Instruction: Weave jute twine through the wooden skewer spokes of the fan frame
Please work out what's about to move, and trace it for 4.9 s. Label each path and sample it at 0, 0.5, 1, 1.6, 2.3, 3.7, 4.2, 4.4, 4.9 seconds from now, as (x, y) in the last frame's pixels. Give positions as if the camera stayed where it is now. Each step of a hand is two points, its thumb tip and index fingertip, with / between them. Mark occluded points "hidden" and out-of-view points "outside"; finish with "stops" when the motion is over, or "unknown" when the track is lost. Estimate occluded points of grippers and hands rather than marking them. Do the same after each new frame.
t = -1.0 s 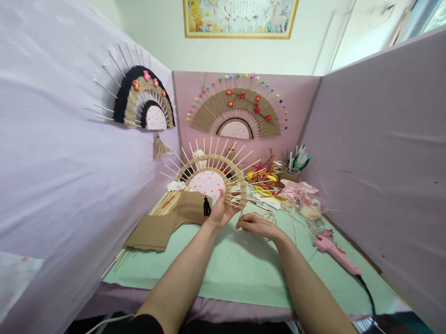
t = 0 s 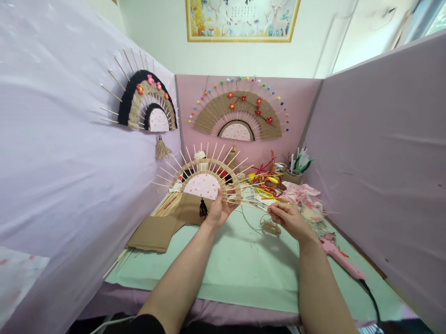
fan frame with wooden skewer spokes: (205, 179) (205, 181) (211, 180) (213, 181) (211, 180) (234, 189) (232, 188) (232, 188) (227, 186)
jute twine strand with loose coil: (266, 223) (254, 222) (257, 220) (261, 218) (263, 225) (267, 226) stops
left hand: (220, 188)/(232, 186) (219, 188)/(233, 187) (224, 190)/(237, 189) (225, 190)/(237, 188) (224, 189)/(234, 185) (245, 204)/(254, 198) (244, 203)/(256, 205) (243, 203)/(253, 199) (239, 200)/(244, 192)
right hand: (272, 207)/(270, 212) (238, 234)/(241, 239) unknown

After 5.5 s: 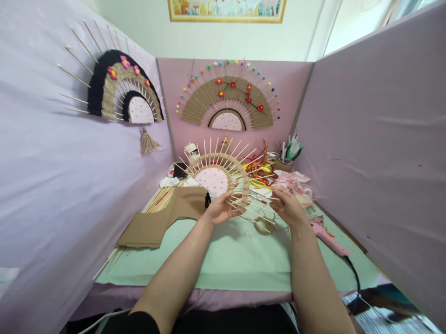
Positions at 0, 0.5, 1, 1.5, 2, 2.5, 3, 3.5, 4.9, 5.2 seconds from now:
fan frame with wooden skewer spokes: (219, 175) (233, 181) (230, 181) (230, 183) (228, 183) (219, 179) (222, 180) (236, 184) (206, 182) (206, 182)
jute twine strand with loose coil: (263, 220) (265, 217) (265, 218) (265, 218) (264, 219) (263, 216) (267, 219) (267, 217) (257, 213) (257, 212)
left hand: (232, 192)/(239, 185) (240, 202)/(250, 194) (238, 203)/(247, 194) (235, 201)/(243, 190) (232, 204)/(242, 193) (226, 199)/(234, 187) (226, 201)/(234, 187) (233, 210)/(246, 198) (202, 208)/(215, 198) (201, 208)/(214, 198)
right hand: (273, 190)/(277, 195) (265, 188)/(264, 190) (264, 188)/(264, 191) (264, 188)/(264, 191) (262, 190)/(261, 191) (271, 190)/(272, 189) (272, 191)/(273, 190) (263, 189)/(263, 192) (255, 195)/(254, 197) (258, 194)/(258, 197)

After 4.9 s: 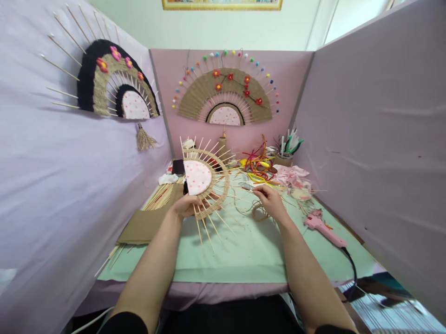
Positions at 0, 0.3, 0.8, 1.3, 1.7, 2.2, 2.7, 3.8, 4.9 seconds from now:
fan frame with wooden skewer spokes: (205, 178) (205, 179) (222, 190) (225, 192) (233, 190) (225, 188) (214, 185) (227, 197) (210, 193)
jute twine strand with loose coil: (256, 208) (256, 207) (255, 208) (257, 209) (257, 209) (257, 210) (259, 207) (262, 205) (263, 201)
left hand: (201, 204)/(214, 194) (200, 205)/(213, 194) (209, 214)/(228, 205) (214, 219)/(231, 209) (222, 202)/(226, 192) (215, 193)/(218, 184) (206, 189)/(209, 182) (213, 199)/(219, 190) (200, 194)/(205, 189)
right hand: (255, 191)/(254, 192) (257, 189)/(257, 192) (251, 192)/(250, 194) (257, 188)/(258, 192) (261, 185)/(257, 184) (258, 187)/(259, 190) (265, 185)/(267, 185) (257, 187)/(257, 189) (264, 186)/(265, 188)

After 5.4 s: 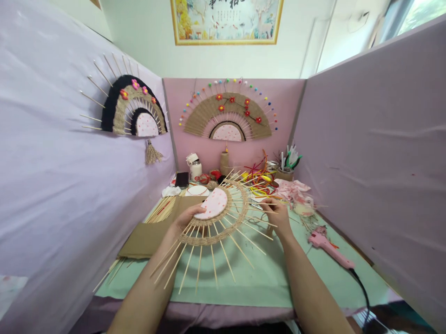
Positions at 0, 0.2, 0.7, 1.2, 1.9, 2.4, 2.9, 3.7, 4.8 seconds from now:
fan frame with wooden skewer spokes: (219, 211) (224, 214) (221, 211) (220, 212) (223, 216) (232, 223) (236, 225) (205, 209) (211, 235)
jute twine strand with loose coil: (265, 218) (262, 218) (267, 215) (271, 214) (274, 215) (267, 213) (256, 209) (231, 195) (251, 204)
left hand: (206, 211)/(214, 204) (211, 215)/(219, 207) (210, 211)/(218, 203) (209, 210)/(216, 204) (211, 215)/(218, 208) (217, 224)/(226, 215) (223, 227)/(228, 222) (202, 186)/(202, 186) (209, 210)/(210, 208)
right hand: (260, 201)/(261, 205) (257, 202)/(258, 206) (266, 199)/(268, 205) (277, 198)/(274, 196) (283, 196)/(281, 197) (261, 203)/(261, 204) (252, 198)/(252, 198) (226, 174)/(227, 177) (249, 189)/(250, 185)

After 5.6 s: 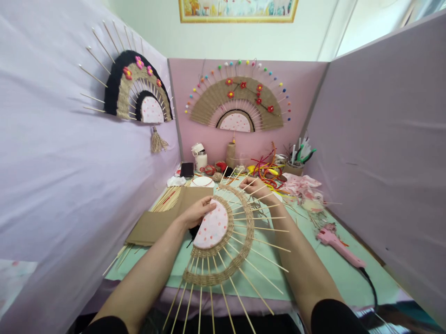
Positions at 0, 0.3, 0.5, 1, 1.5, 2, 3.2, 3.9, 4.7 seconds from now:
fan frame with wooden skewer spokes: (222, 232) (221, 232) (222, 231) (217, 230) (214, 224) (216, 228) (218, 237) (221, 241) (222, 243)
jute twine strand with loose coil: (254, 201) (252, 202) (252, 202) (245, 202) (246, 208) (246, 210) (248, 196) (247, 193) (247, 192)
left hand: (217, 206)/(220, 199) (217, 205)/(219, 198) (216, 205)/(219, 198) (213, 201)/(215, 195) (208, 197)/(208, 194) (211, 200)/(212, 195) (217, 207)/(220, 202) (220, 210)/(222, 206) (221, 211)/(224, 208)
right hand: (239, 186)/(242, 188) (235, 187)/(238, 191) (237, 183)/(240, 188) (229, 182)/(231, 186) (235, 188)/(236, 192) (233, 193)/(234, 193) (244, 186)/(245, 184) (248, 174)/(248, 173) (250, 173)/(253, 171)

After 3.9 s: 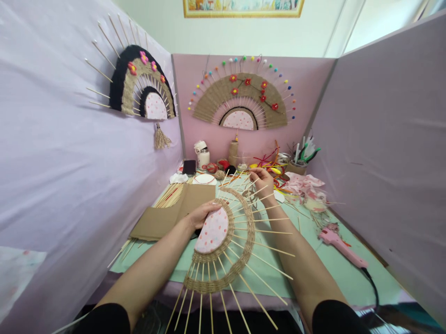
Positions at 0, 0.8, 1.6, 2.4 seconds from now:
jute twine strand with loose coil: (249, 190) (250, 189) (251, 191) (240, 187)
right hand: (250, 172)/(251, 171) (253, 170)/(255, 168) (254, 170)/(257, 168) (226, 188)/(229, 187)

